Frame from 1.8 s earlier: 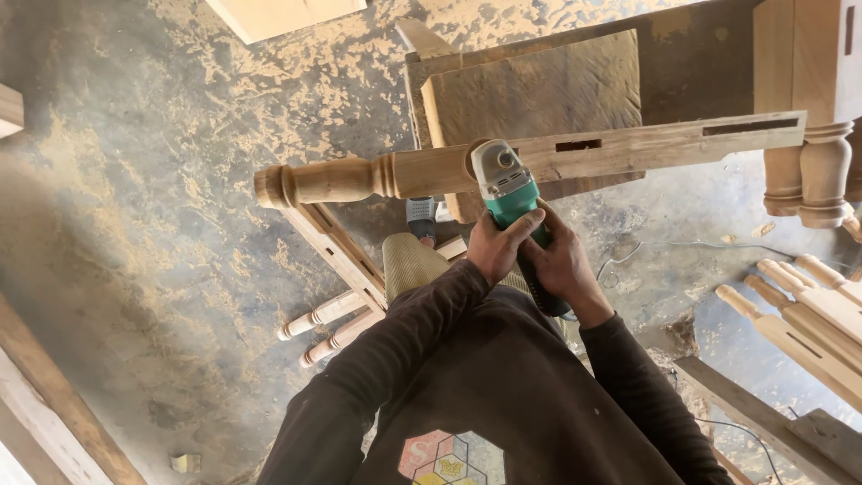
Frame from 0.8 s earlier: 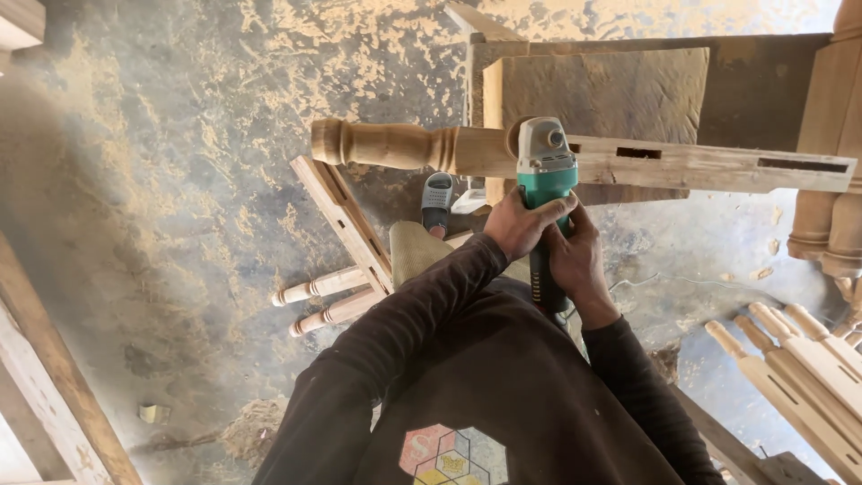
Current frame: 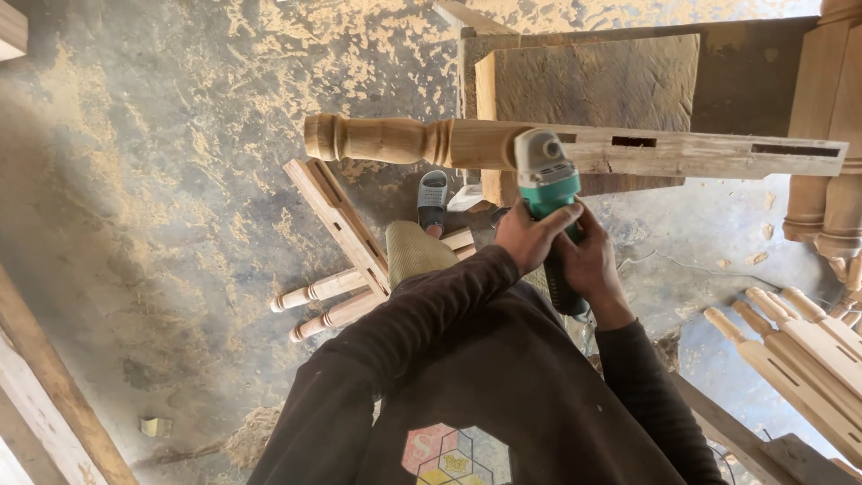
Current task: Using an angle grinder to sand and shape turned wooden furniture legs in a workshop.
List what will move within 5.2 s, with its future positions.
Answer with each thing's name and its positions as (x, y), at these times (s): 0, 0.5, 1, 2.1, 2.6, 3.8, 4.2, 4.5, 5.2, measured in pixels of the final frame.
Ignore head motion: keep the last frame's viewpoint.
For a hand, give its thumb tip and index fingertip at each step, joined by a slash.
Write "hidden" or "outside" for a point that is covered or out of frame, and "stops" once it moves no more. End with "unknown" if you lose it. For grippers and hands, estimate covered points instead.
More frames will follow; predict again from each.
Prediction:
green angle grinder: (552, 206) (527, 212) (535, 229) (616, 233) (550, 209) (581, 201) (614, 202) (654, 201) (674, 205)
left hand: (574, 210)/(556, 207) (546, 218)/(541, 214) (557, 238)/(541, 229) (644, 239)/(629, 234) (569, 213)/(564, 214) (611, 204)/(593, 204) (641, 200)/(617, 200) (682, 200)/(657, 200) (702, 208)/(673, 207)
right hand: (549, 225)/(562, 197) (524, 232)/(538, 197) (534, 254)/(553, 218) (610, 247)/(618, 231) (555, 230)/(572, 187) (582, 217)/(597, 189) (619, 221)/(633, 192) (656, 218)/(665, 193) (671, 217)/(673, 200)

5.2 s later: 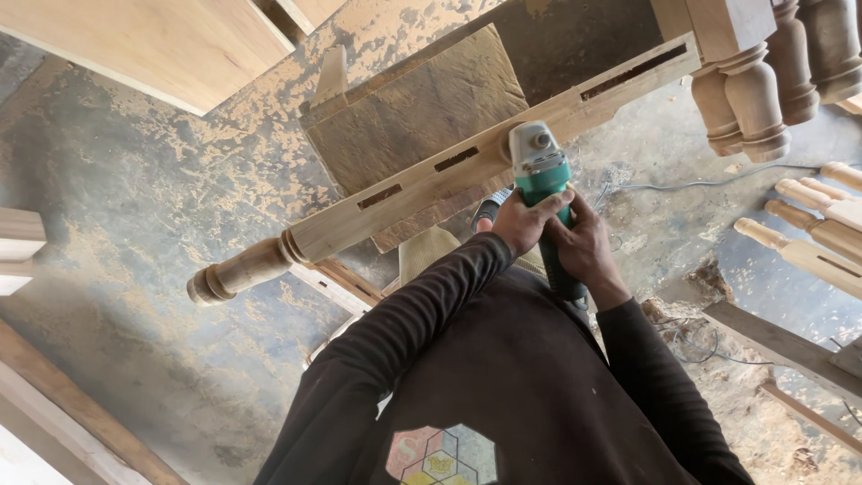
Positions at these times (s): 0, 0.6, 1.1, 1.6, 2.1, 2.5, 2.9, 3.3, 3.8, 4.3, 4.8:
green angle grinder: (548, 197) (550, 219) (605, 192) (606, 181) (577, 211) (500, 252) (576, 226) (531, 246) (449, 282) (581, 230) (453, 259)
left hand: (567, 196)/(557, 194) (570, 221)/(567, 216) (630, 193)/(619, 189) (633, 184)/(619, 181) (598, 212)/(588, 212) (520, 252)/(519, 244) (601, 229)/(584, 213) (550, 250)/(540, 239) (461, 277)/(462, 263) (605, 238)/(595, 227) (472, 256)/(473, 245)
right hand: (543, 213)/(550, 190) (549, 239)/(563, 209) (604, 212)/(610, 183) (619, 200)/(623, 166) (578, 228)/(580, 201) (510, 272)/(513, 227) (575, 243)/(579, 215) (537, 263)/(536, 227) (463, 308)/(452, 258) (581, 246)/(583, 219) (467, 287)/(458, 236)

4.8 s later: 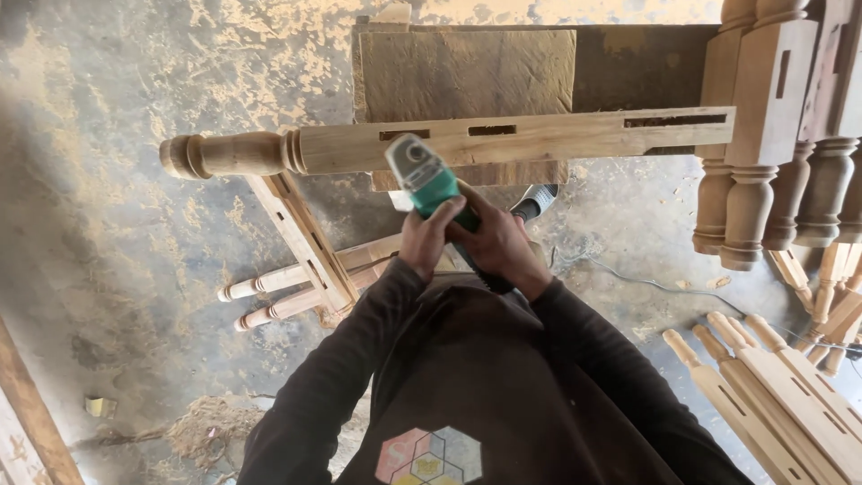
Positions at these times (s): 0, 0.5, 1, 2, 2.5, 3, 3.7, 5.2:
green angle grinder: (440, 201) (567, 206) (445, 199) (672, 157) (777, 156) (736, 155) (700, 168) (773, 131)
left hand: (459, 204)/(462, 202) (586, 206)/(573, 207) (461, 199)/(462, 198) (696, 157)/(666, 167) (525, 122)/(493, 89) (521, 119)/(489, 113) (511, 121)/(471, 120) (511, 121)/(472, 122)
right hand: (445, 227)/(455, 179) (561, 218)/(568, 205) (451, 225)/(462, 176) (681, 166)/(683, 148) (776, 151)/(763, 147) (734, 140)/(720, 158) (698, 159)/(689, 170) (786, 105)/(751, 134)

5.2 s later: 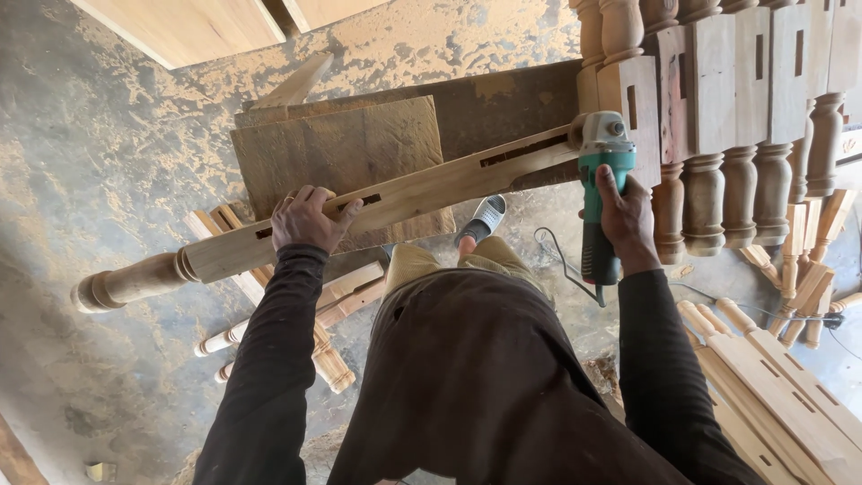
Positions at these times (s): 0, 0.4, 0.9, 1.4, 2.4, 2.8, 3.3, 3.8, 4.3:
green angle grinder: (605, 186) (548, 203) (461, 228) (541, 206) (515, 211) (576, 200) (553, 214) (558, 214) (606, 203)
right hand: (603, 167)/(596, 184) (536, 193)/(542, 201) (445, 233)/(462, 223) (527, 202)/(536, 206) (504, 215)/(513, 209) (569, 196)/(571, 197) (546, 215)/(551, 210) (549, 214)/(552, 209) (602, 190)/(595, 201)

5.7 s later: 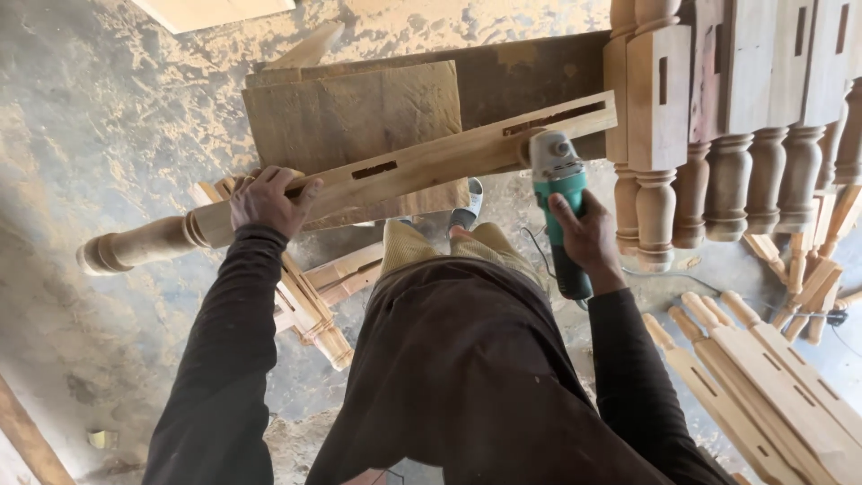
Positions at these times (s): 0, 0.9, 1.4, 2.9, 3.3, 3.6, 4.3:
green angle grinder: (563, 203) (548, 192) (631, 165) (459, 212) (403, 230) (467, 218) (479, 212)
long turned wooden leg with three slots: (331, 189) (332, 189) (333, 193) (329, 187) (344, 177) stops
left hand: (320, 183)/(295, 186) (321, 180)/(292, 185) (325, 184)/(295, 185) (287, 175)/(288, 174) (405, 236)/(416, 218) (472, 219)/(467, 209) (495, 215)/(496, 208)
right hand: (553, 197)/(556, 203) (540, 193)/(549, 188) (627, 157)/(619, 162) (446, 207)/(462, 206) (399, 240)/(415, 223) (462, 218)/(472, 219) (470, 226)/(479, 215)

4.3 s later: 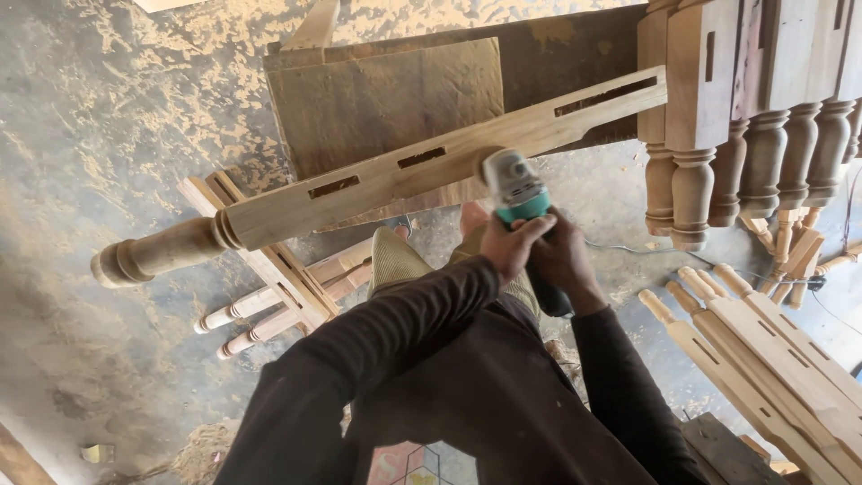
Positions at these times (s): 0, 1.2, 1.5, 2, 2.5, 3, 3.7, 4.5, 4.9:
green angle grinder: (527, 217) (633, 163) (614, 164) (485, 222) (384, 257) (490, 228) (479, 215) (365, 254) (300, 274)
left hand: (549, 221)/(543, 213) (660, 164)/(620, 164) (637, 165)/(594, 167) (501, 223)/(487, 214) (400, 252)/(398, 241) (508, 230)/(488, 225) (494, 216)/(491, 210) (371, 257)/(361, 255) (309, 275)/(309, 268)
right hand: (518, 232)/(523, 220) (625, 163)/(626, 166) (612, 169)/(612, 165) (476, 229)/(486, 217) (380, 271)/(387, 238) (479, 232)/(490, 227) (467, 224)/(479, 212) (350, 266)/(365, 243) (283, 299)/(295, 271)

